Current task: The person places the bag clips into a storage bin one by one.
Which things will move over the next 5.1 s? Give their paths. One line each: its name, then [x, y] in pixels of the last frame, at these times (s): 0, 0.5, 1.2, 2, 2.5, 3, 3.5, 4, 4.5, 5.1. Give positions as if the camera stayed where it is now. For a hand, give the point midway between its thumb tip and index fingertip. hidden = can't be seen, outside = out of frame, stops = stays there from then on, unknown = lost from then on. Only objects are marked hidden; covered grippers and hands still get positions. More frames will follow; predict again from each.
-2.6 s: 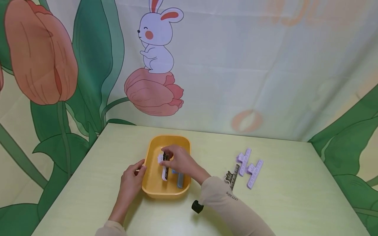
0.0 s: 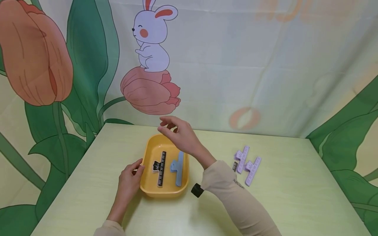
right hand: [159, 123] [166, 127] [181, 129] [197, 131] [209, 133] [223, 138] [236, 143] [244, 146] [246, 149] [243, 153]

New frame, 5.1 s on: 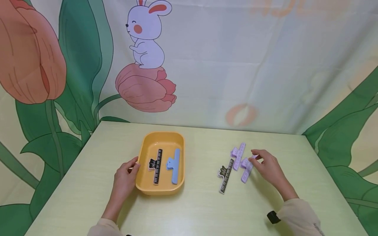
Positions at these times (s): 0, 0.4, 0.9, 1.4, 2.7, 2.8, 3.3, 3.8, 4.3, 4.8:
purple bag clip: [248, 168] [248, 168] [246, 168] [246, 168] [246, 167] [246, 166] [252, 158] [257, 152] [258, 150] [259, 150]
right hand: [240, 151] [237, 154] [234, 157] [234, 157] [234, 156] [235, 155] [242, 147] [246, 142] stops

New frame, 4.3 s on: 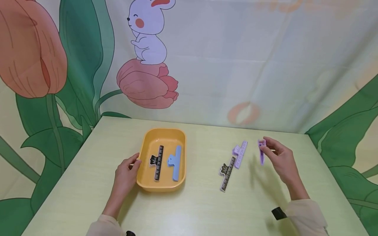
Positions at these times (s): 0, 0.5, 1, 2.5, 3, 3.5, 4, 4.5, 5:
purple bag clip: [262, 150] [263, 149] [264, 145] [241, 138] [226, 137] [216, 138] [205, 140] [192, 141] [180, 147]
right hand: [249, 139] [250, 138] [250, 134] [230, 128] [217, 126] [207, 126] [197, 129] [186, 131] [174, 136]

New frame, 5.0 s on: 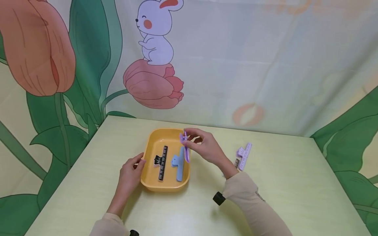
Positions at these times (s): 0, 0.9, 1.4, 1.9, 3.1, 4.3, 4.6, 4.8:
purple bag clip: [185, 146] [179, 152] [182, 162] stops
right hand: [180, 135] [174, 141] [177, 145] [177, 144] [176, 135] [182, 128] [186, 127] [189, 127]

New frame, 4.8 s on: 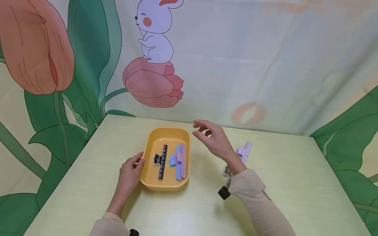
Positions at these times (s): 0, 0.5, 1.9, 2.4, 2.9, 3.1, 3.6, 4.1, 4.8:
right hand: [188, 126] [195, 126] [212, 127] [218, 130] [227, 132] [230, 133] [239, 134] [238, 137] [234, 141]

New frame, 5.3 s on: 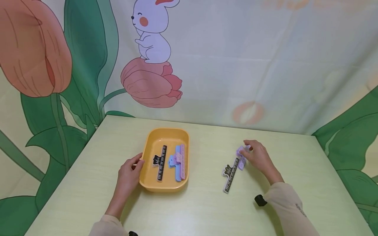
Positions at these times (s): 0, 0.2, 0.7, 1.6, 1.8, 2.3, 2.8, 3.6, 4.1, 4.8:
purple bag clip: [243, 156] [243, 156] [242, 155] [243, 155] [245, 153] [250, 148] [256, 140] [261, 132] [256, 131] [236, 132]
right hand: [232, 143] [231, 144] [230, 146] [232, 144] [234, 142] [238, 137] [241, 130] [245, 121] [242, 120] [227, 121]

